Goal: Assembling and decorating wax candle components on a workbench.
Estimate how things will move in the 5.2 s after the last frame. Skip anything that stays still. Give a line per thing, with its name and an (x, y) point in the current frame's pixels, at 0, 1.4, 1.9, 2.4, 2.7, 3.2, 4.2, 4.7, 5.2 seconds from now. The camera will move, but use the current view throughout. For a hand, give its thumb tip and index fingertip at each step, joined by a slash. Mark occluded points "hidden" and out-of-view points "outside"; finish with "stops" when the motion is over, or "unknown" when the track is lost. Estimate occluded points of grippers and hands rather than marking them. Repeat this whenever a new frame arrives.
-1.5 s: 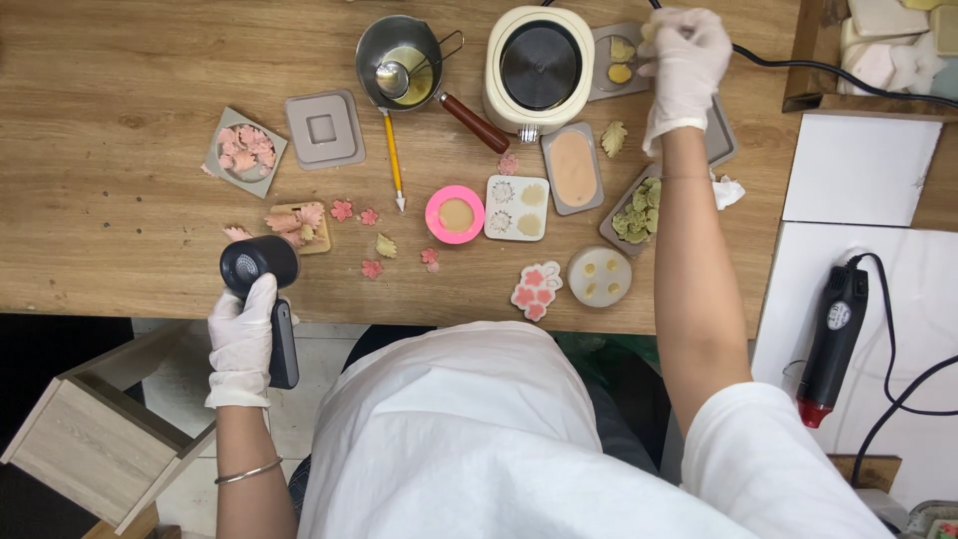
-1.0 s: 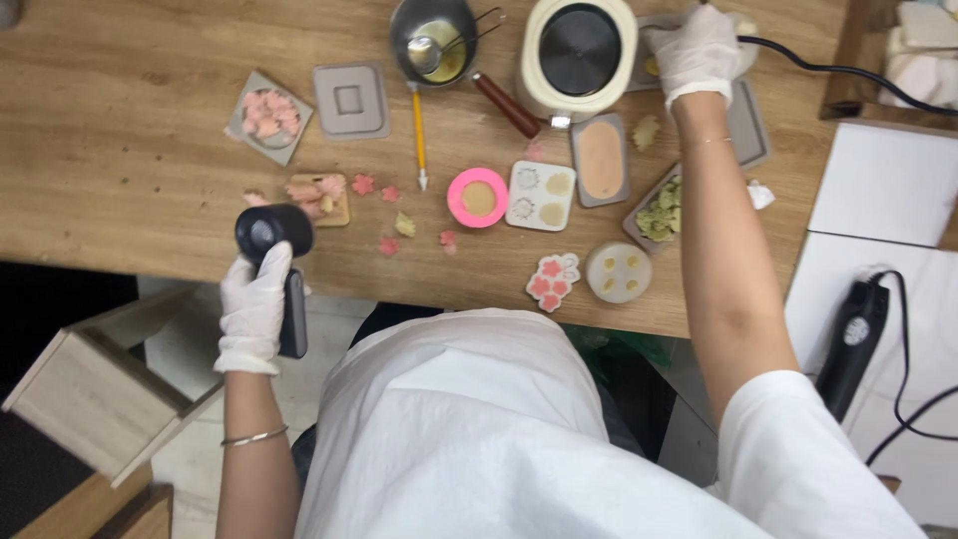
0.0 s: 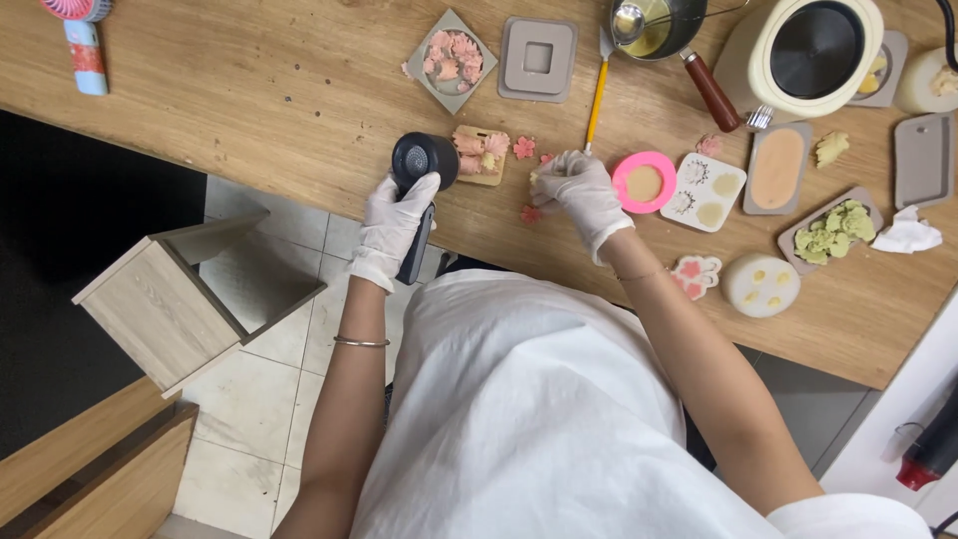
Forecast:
dark handheld fan: (419, 195) (385, 176) (324, 106) (344, 113) (334, 113) (302, 62) stops
small metal ladle spoon: (645, 21) (645, 21) (649, 20) (653, 19) (656, 18) (662, 20) (674, 34) (666, 39) hidden
pale yellow wax leaf: (536, 183) (478, 161) (478, 161) (478, 161) (478, 161) (478, 161) (489, 161) (441, 136) (425, 174)
left hand: (436, 178)/(432, 178) (394, 159)/(398, 161) (350, 128)/(309, 89) (360, 119)/(322, 81) (343, 114)/(317, 89) (316, 41)/(266, 35) (497, 179)/(489, 161) (437, 139)/(433, 128) (418, 171)/(421, 152)
right hand: (536, 177)/(540, 179) (706, 113)/(721, 96) unknown

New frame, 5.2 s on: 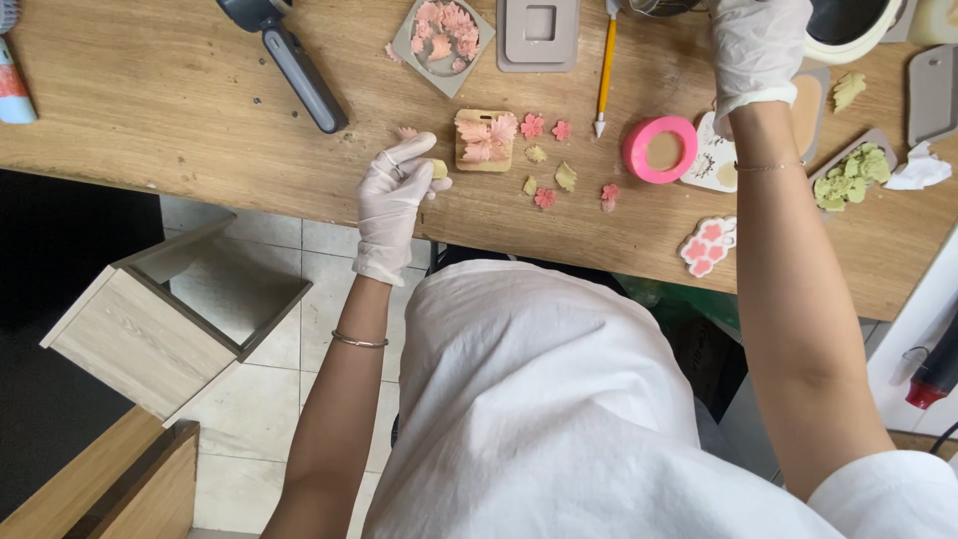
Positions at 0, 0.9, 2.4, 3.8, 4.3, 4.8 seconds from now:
pale yellow wax leaf: (437, 169) (486, 201) hidden (495, 194) stops
pale yellow wax leaf: (536, 153) (536, 153) (497, 187) (480, 142) stops
left hand: (429, 166)/(429, 145) (500, 207)/(498, 194) (491, 194)/(492, 179) (472, 136)/(464, 136) stops
right hand: outside/(733, 4) (525, 197)/(534, 182) (503, 197)/(502, 196) (722, 51)/(728, 30) unknown

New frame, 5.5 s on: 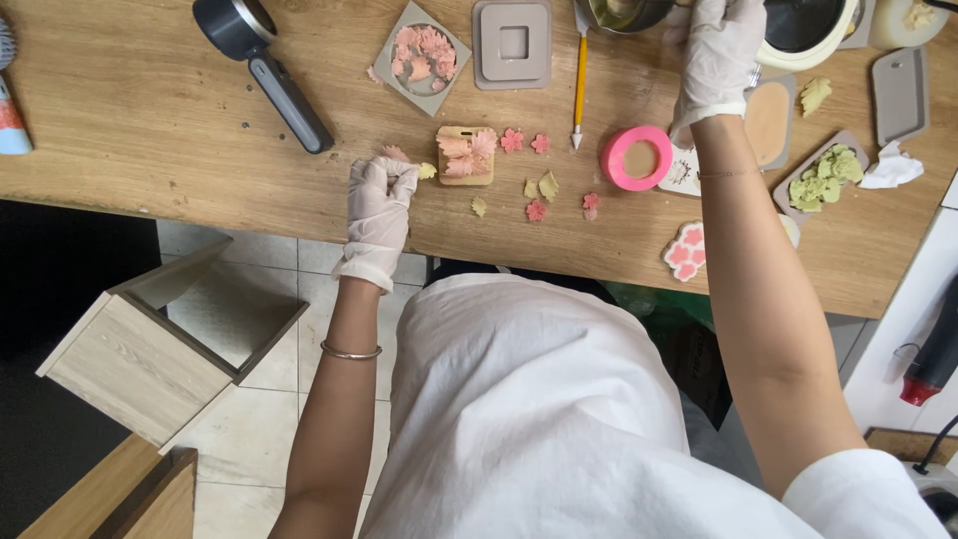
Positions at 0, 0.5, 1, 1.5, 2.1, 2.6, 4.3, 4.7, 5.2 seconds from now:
small metal ladle spoon: (635, 6) (645, 6) (640, 16) (511, 135) (493, 148) (485, 155) hidden hidden hidden
pale yellow wax leaf: (427, 171) (423, 177) (423, 183) (425, 186) (422, 187) (444, 171) (477, 158) (477, 157) (456, 149)
left hand: (416, 175)/(410, 180) (412, 181)/(405, 186) (412, 188)/(407, 189) (417, 188)/(410, 193) (412, 190)/(407, 195) (424, 167)/(427, 181) (465, 153)/(455, 153) (466, 153)/(457, 154) (446, 151)/(437, 151)
right hand: outside outside (738, 1)/(719, 10) (569, 129)/(557, 126) (531, 162)/(523, 153) (521, 177)/(501, 155) unknown

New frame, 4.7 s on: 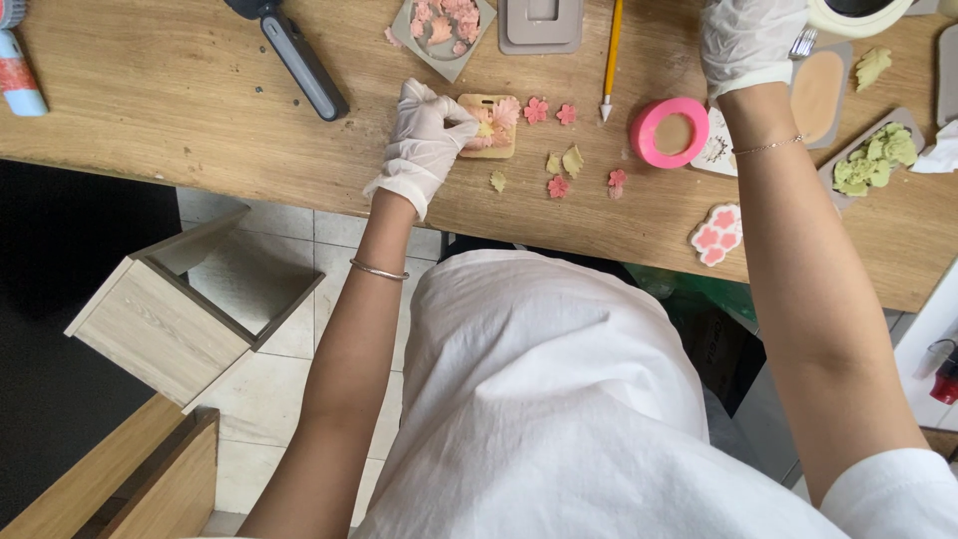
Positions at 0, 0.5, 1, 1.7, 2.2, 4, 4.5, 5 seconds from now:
small metal ladle spoon: hidden hidden (542, 84) (491, 129) (549, 81) hidden hidden hidden
pale yellow wax leaf: (497, 181) (497, 181) (497, 181) (497, 181) (497, 181) (497, 181) (507, 162) (519, 139)
pale yellow wax leaf: (484, 129) (462, 120) (445, 143) (458, 137) (477, 140) stops
left hand: (472, 125)/(463, 125) (451, 122)/(442, 122) (435, 145)/(424, 142) (442, 139)/(435, 139) (469, 138)/(459, 136) (474, 134)/(463, 140) (472, 136)/(462, 138) (478, 139)/(464, 147)
right hand: outside/(732, 4) outside (620, 79)/(605, 78) (523, 164)/(501, 131) (596, 116)/(586, 84) unknown

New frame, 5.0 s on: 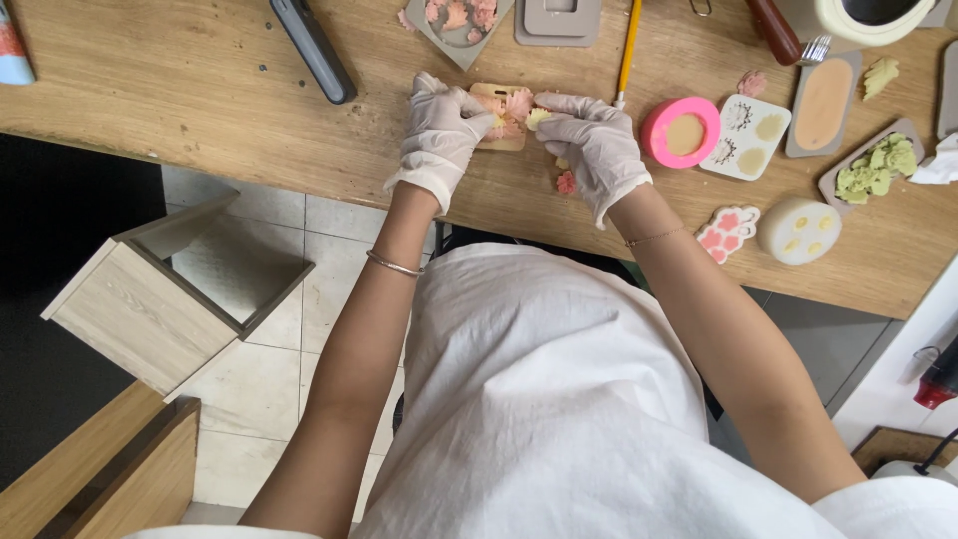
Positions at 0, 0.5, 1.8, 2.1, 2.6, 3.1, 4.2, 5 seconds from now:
pale yellow wax leaf: (536, 118) (517, 119) (512, 117) (509, 117) hidden hidden hidden hidden
right hand: (546, 124)/(545, 103) (530, 116)/(527, 113) (517, 109)/(535, 126) (515, 123)/(525, 114) (512, 134)/(522, 106) (515, 131)/(515, 116) (499, 135)/(507, 113) (511, 129)/(507, 112)

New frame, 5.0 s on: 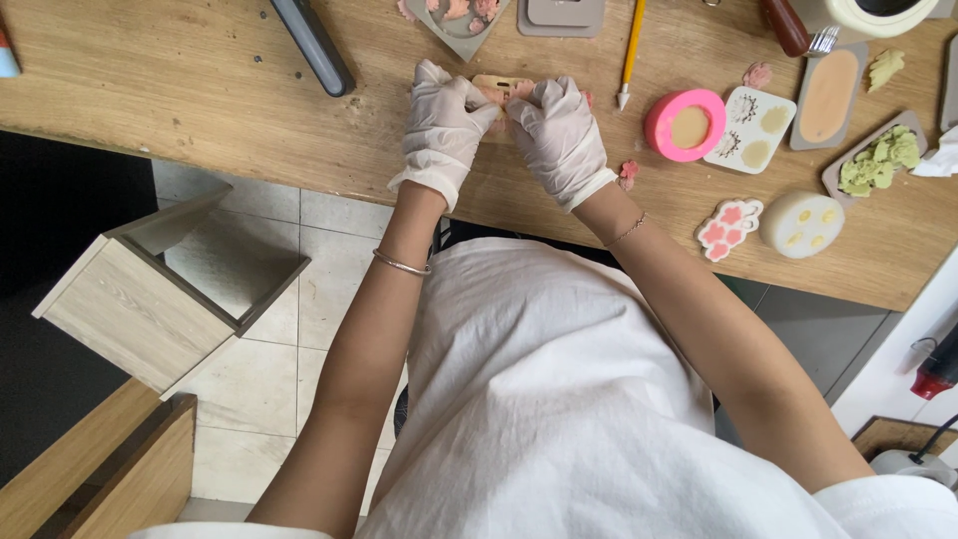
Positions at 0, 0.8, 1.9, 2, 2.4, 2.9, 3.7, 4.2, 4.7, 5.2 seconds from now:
dark handheld fan: (304, 28) (304, 28) (304, 28) (304, 28) (304, 28) (304, 28) (304, 28) (304, 28) (287, 13) (415, 62)
left hand: (492, 108)/(478, 110) (493, 106)/(476, 108) (492, 104)/(475, 111) (493, 105)/(475, 112) (492, 106)/(476, 113) (492, 107)/(475, 111) (494, 105)/(476, 110) (487, 102)/(471, 105) (359, 28)/(265, 17) (396, 108)/(355, 40)
right hand: (513, 125)/(510, 107) (509, 129)/(512, 103) (520, 122)/(512, 107) (521, 121)/(514, 108) (524, 127)/(511, 107) (522, 127)/(509, 107) (521, 127)/(510, 107) (551, 113)/(554, 84) (623, 121)/(628, 100) (642, 135)/(645, 114)

